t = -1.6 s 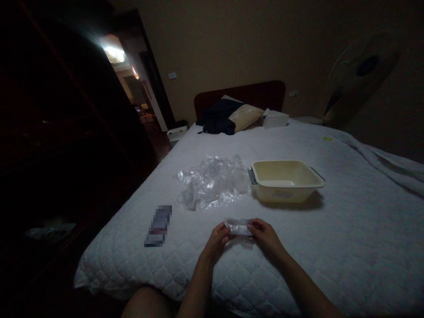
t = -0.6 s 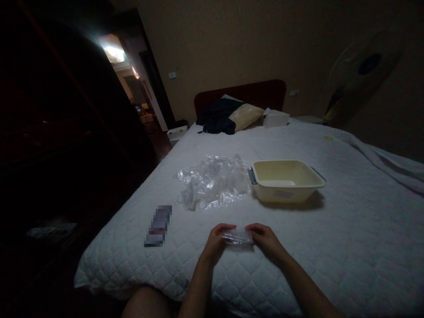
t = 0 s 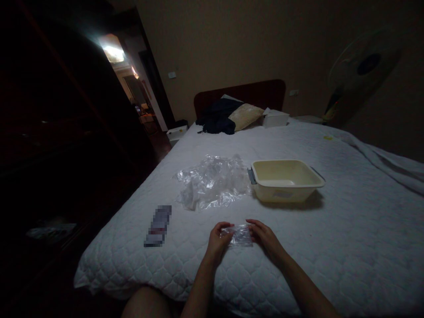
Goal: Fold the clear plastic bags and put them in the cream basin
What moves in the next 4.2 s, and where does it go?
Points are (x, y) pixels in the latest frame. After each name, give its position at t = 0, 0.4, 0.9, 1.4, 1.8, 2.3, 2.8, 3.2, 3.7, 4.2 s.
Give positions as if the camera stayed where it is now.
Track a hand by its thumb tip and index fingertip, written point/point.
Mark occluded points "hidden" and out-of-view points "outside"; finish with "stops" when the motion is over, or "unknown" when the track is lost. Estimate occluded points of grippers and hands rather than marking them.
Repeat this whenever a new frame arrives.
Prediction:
clear plastic bag: (238, 235) (238, 236) (273, 222) (297, 218) (300, 218) (363, 206) (349, 185) (333, 189) (314, 195) (283, 215)
cream plastic basin with grey handles: (286, 180) (286, 180) (286, 180) (289, 178) (288, 179) (294, 190) (306, 208) (312, 214) stops
left hand: (234, 233)/(231, 226) (234, 232)/(230, 226) (251, 208)/(247, 207) (261, 179)/(263, 188) (263, 181)/(262, 190) (265, 193)/(263, 205) (275, 221)/(273, 236) (274, 222)/(269, 232) (268, 212)/(283, 212) (266, 217)/(278, 215)
right hand: (251, 225)/(246, 221) (246, 230)/(246, 229) (278, 218)/(277, 217) (295, 220)/(293, 219) (296, 221)/(294, 218) (333, 210)/(328, 207) (328, 191)/(323, 188) (315, 192)/(312, 192) (293, 193)/(290, 194) (277, 212)/(272, 214)

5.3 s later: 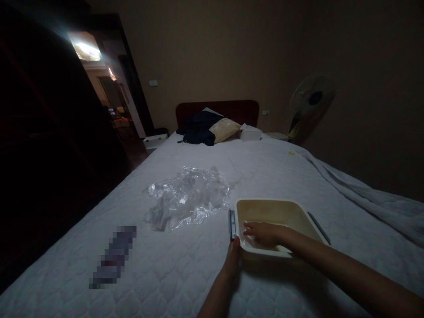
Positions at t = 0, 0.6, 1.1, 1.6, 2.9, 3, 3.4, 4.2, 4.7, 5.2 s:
cream plastic basin with grey handles: (277, 230) (279, 229) (280, 219) stops
clear plastic bag: hidden hidden hidden hidden (194, 219) (194, 225) (196, 228) (206, 263) (205, 259) (201, 265)
left hand: (237, 234)/(252, 231) (236, 235)/(251, 233) (245, 219)/(256, 215) (217, 233)/(219, 232) (180, 238)/(182, 241) (179, 239)/(182, 240) (178, 243)/(181, 240) (155, 257)/(179, 246) (178, 258)/(184, 249) (177, 252)/(181, 247)
right hand: (255, 242)/(244, 236) (315, 219)/(314, 213) (312, 207)/(308, 205) (313, 203)/(312, 194) (211, 207)/(211, 205) (212, 201)/(211, 199) (211, 194)/(211, 194) (230, 229)/(232, 233) (229, 230)/(234, 229) (220, 235)/(221, 226)

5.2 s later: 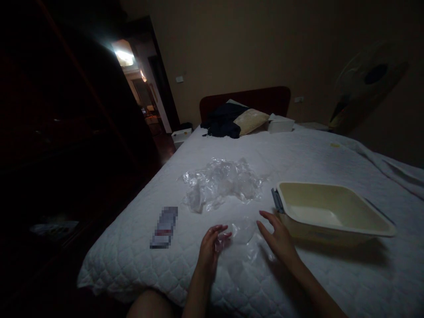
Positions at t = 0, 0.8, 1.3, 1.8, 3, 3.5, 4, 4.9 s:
clear plastic bag: (241, 246) (244, 254) (244, 252) (246, 258) (247, 262) (249, 255) (250, 250) (246, 245)
left hand: (219, 231)/(221, 227) (226, 226)/(232, 224) (223, 225)/(225, 224) (222, 228)/(220, 230) (220, 226)/(222, 221) (232, 238)/(230, 222) (227, 239)/(226, 222) (209, 246)/(212, 240)
right hand: (259, 221)/(259, 213) (253, 218)/(253, 224) (252, 213)/(251, 217) (251, 215)/(252, 218) (251, 216)/(253, 224) (250, 214)/(249, 216) (250, 214)/(251, 215) (222, 249)/(218, 245)

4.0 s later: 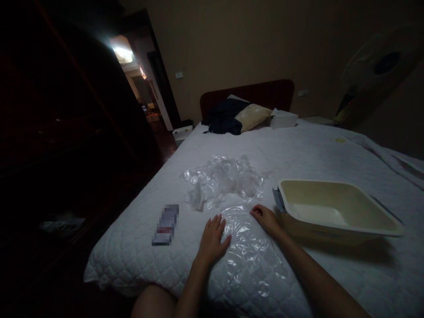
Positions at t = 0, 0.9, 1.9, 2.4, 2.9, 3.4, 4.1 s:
left hand: (229, 237)/(227, 220) (210, 243)/(213, 238) (207, 244)/(212, 239) (206, 243)/(211, 238) (211, 236)/(212, 230) (218, 232)/(217, 225) (219, 235)/(220, 230)
right hand: (252, 211)/(253, 212) (224, 246)/(219, 243) (215, 255)/(215, 251) (217, 247)/(216, 249) (224, 232)/(225, 235) (232, 224)/(232, 226) (232, 227)/(231, 226)

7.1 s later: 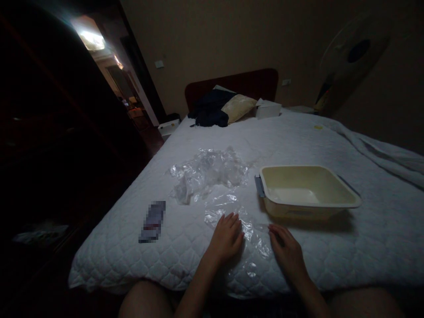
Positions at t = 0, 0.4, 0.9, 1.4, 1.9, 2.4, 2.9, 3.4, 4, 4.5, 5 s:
left hand: (242, 235)/(244, 223) (238, 221)/(243, 220) (233, 222)/(239, 217) (240, 220)/(245, 214) (253, 225)/(257, 224) (241, 235)/(246, 229) (234, 239)/(238, 231) (217, 239)/(222, 233) (212, 240)/(217, 234) (207, 208)/(207, 209) (208, 206)/(206, 204)
right hand: (272, 234)/(268, 228) (274, 229)/(272, 224) (273, 229)/(272, 224) (276, 225)/(276, 224) (269, 223)/(270, 227) (252, 216)/(254, 220) (248, 222)/(243, 221) (250, 222)/(247, 221) (251, 220)/(248, 219) (234, 195)/(233, 193) (232, 193)/(231, 192)

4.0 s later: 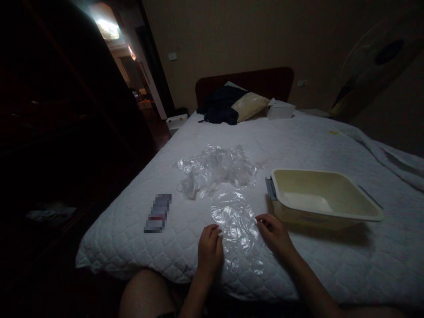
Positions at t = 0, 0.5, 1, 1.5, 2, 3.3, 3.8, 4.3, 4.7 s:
left hand: (218, 238)/(223, 232) (213, 205)/(213, 206) (215, 203)/(213, 201) (214, 204)/(213, 203) (212, 210)/(216, 209) (220, 221)/(223, 212) (212, 212)/(212, 206) (216, 213)/(214, 206) (217, 210)/(215, 207)
right hand: (260, 221)/(256, 220) (242, 195)/(241, 192) (239, 193)/(238, 191) (244, 196)/(242, 192) (249, 204)/(246, 204) (237, 211)/(232, 204) (250, 199)/(248, 198) (248, 201)/(248, 201) (249, 198)/(249, 198)

